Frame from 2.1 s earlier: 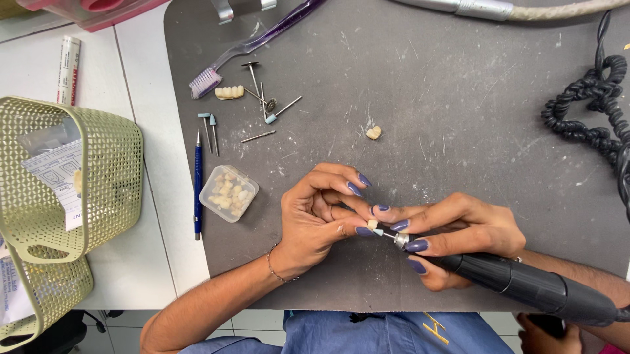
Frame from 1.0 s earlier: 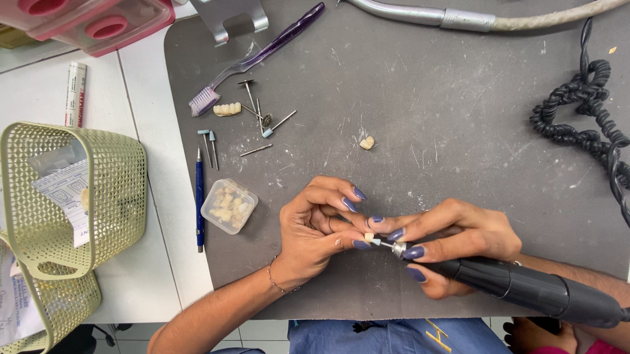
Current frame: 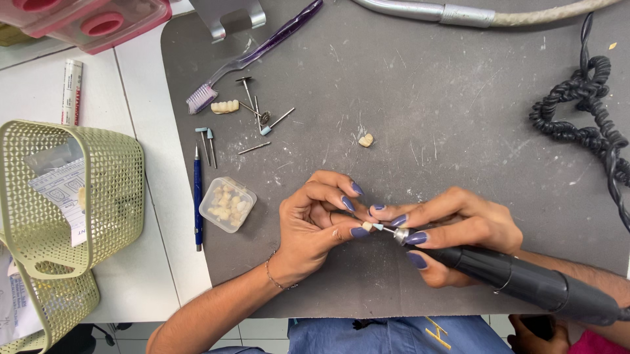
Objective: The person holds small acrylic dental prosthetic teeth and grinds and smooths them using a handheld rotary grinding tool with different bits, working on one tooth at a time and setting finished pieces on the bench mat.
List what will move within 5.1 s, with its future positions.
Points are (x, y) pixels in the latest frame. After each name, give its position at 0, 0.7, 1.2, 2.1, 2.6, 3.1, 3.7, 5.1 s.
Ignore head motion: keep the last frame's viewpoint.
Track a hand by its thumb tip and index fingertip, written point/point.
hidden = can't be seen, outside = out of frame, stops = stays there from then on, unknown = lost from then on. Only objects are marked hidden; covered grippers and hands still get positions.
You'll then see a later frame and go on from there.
black rotary grinding handpiece: (512, 276) (504, 264) (506, 266) (510, 263) (509, 249) (511, 253) (513, 246) (511, 235)
small acrylic tooth: (367, 226) (365, 210) (367, 224) (369, 227) (361, 213) (365, 216) (374, 235) (374, 234)
pale blue cone grinding bit: (385, 229) (387, 215) (383, 225) (381, 233) (389, 206) (386, 218) (387, 239) (386, 236)
left hand: (358, 225)/(345, 205) (354, 215)/(342, 200) (354, 226)/(345, 200) (362, 232)/(348, 218) (350, 218)/(345, 209) (354, 221)/(347, 200) (364, 238)/(353, 229) (367, 242)/(360, 226)
right hand: (417, 266)/(421, 237) (419, 255)/(424, 225) (418, 263)/(417, 234) (420, 267)/(416, 240) (418, 231)/(424, 214) (419, 244)/(423, 223) (421, 251)/(419, 235) (419, 247)/(417, 231)

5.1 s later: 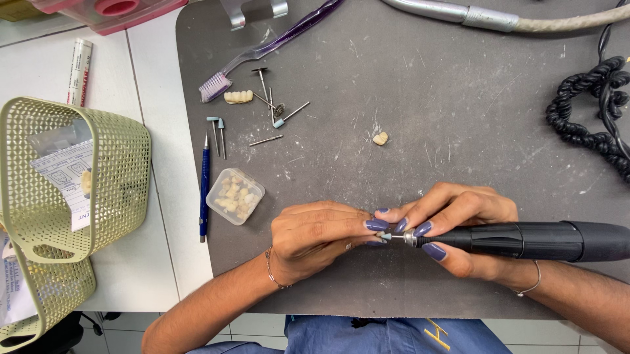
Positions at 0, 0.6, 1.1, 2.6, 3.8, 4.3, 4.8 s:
black rotary grinding handpiece: (520, 241) (520, 238) (521, 235) (520, 228) (514, 222) stops
small acrylic tooth: (381, 234) (380, 232) (381, 235) (376, 217) stops
pale blue cone grinding bit: (393, 236) (392, 232) (393, 236) (392, 220) stops
left hand: (373, 241)/(368, 225) (371, 236)/(367, 222) (371, 240)/(365, 225) (367, 222)/(365, 208) stops
right hand: (425, 249)/(424, 233) (425, 246)/(426, 231) (425, 246)/(428, 231) (424, 230)/(427, 216) stops

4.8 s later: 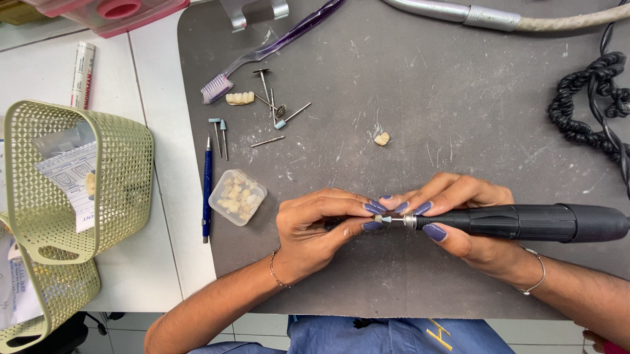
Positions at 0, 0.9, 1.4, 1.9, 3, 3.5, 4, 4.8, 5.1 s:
black rotary grinding handpiece: (518, 222) (513, 234) (515, 233) (520, 215) (478, 219) (407, 232) (387, 229) (424, 183) (444, 155)
small acrylic tooth: (378, 218) (361, 195) (364, 199) hidden (368, 180) stops
pale blue cone grinding bit: (393, 219) (392, 206) (395, 205) (407, 186) (370, 245) outside (337, 265) hidden hidden
left hand: (365, 220)/(363, 211) (349, 195)/(356, 184) (355, 198)/(361, 190) (361, 184)/(370, 170) (408, 192)/(441, 182) (375, 299)/(389, 249) (409, 237)/(388, 263) (281, 55)/(345, 82) (229, 50)/(222, 62)
right hand: (425, 228)/(427, 213) (424, 225)/(428, 203) (426, 222)/(430, 202) (444, 196)/(445, 183) (402, 223)/(446, 134) (424, 198)/(430, 183) (389, 243)/(391, 232) (420, 245)/(433, 236) (431, 199)/(446, 206)

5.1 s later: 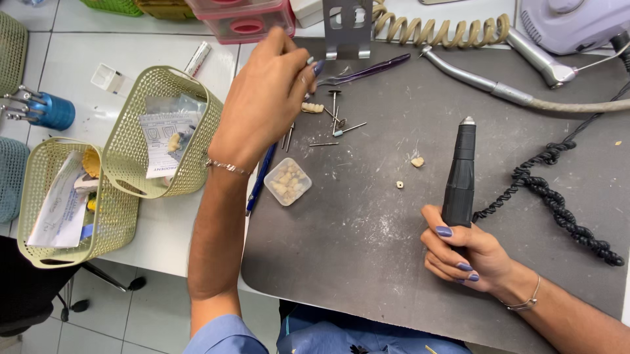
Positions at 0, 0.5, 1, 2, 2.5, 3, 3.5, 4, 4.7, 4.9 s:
black rotary grinding handpiece: (459, 192) (455, 191) (451, 190) (438, 214) (418, 219) (410, 216) (416, 216) (431, 225) (478, 209) (492, 215)
purple cutting disc bit: (335, 96) (335, 96) (338, 95) (418, 102) (420, 122) (414, 127) (428, 124) (433, 135) (502, 137) (531, 162)
left hand: (315, 67)/(305, 74) (326, 100)/(322, 84) (330, 96)/(339, 73) (409, 116)/(423, 87) (410, 131)/(415, 107) (404, 136)/(402, 115) (420, 154)/(420, 111) (431, 161)/(427, 128) (477, 229)/(495, 151) (474, 250)/(498, 223)
right hand: (442, 227)/(453, 238) (440, 223)/(452, 235) (436, 223)/(448, 236) (423, 248)/(424, 262) (404, 255)/(419, 262) (399, 256)/(418, 269) (402, 256)/(416, 264) (413, 263)/(426, 267) (450, 263)/(457, 272) (450, 261)/(443, 252)

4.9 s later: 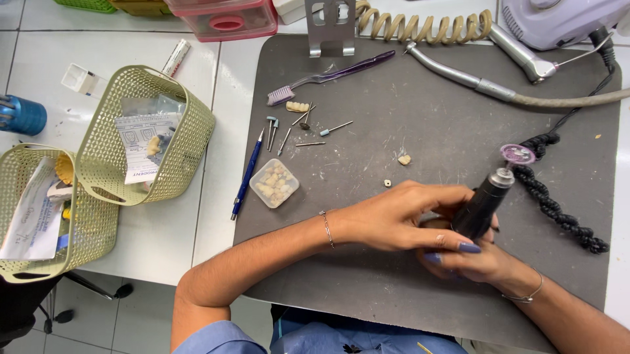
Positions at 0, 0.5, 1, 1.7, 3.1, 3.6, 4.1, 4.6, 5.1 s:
black rotary grinding handpiece: (479, 210) (466, 200) (454, 197) (443, 194) (533, 225) (561, 210) (539, 206) (549, 202) (533, 216)
small acrylic tooth: (388, 183) (388, 183) hidden hidden hidden (404, 160) (402, 170) (411, 159) (405, 192)
purple cutting disc bit: (516, 156) (473, 155) (458, 137) (350, 112) (450, 145) (452, 174) (441, 171) (445, 175) (437, 197)
left hand: (463, 246)/(486, 218) (464, 230)/(471, 195) (456, 215)/(466, 193) (417, 174)/(434, 168) (403, 148)/(414, 141) (396, 154)/(405, 152) (393, 161)/(402, 151) (397, 165)/(401, 147) (397, 198)/(401, 159)
right hand: (440, 256)/(432, 248) (438, 227)/(449, 204) (426, 228)/(432, 220) (392, 267)/(396, 209) (498, 204)/(507, 174) (498, 194)/(512, 189) (487, 198)/(484, 179) (497, 191)/(492, 179) (473, 224)/(490, 212)

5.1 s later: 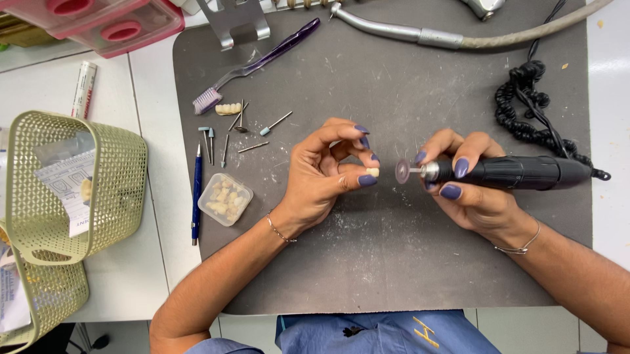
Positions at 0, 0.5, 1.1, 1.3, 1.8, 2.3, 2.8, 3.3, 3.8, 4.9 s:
black rotary grinding handpiece: (507, 172) (510, 162) (500, 160) stops
small acrylic tooth: (373, 172) (390, 195) (397, 205) (398, 203) (401, 203) stops
purple cutting disc bit: (407, 171) (416, 197) (414, 208) (416, 206) (419, 205) stops
left hand: (366, 181)/(360, 138) (379, 195)/(374, 159) (383, 200)/(364, 152) (384, 199)/(365, 154) (388, 203)/(367, 167) stops
right hand: (448, 192)/(462, 176) (455, 190)/(453, 175) (455, 191)/(450, 181) (456, 190)/(450, 181) (459, 188)/(453, 178) stops

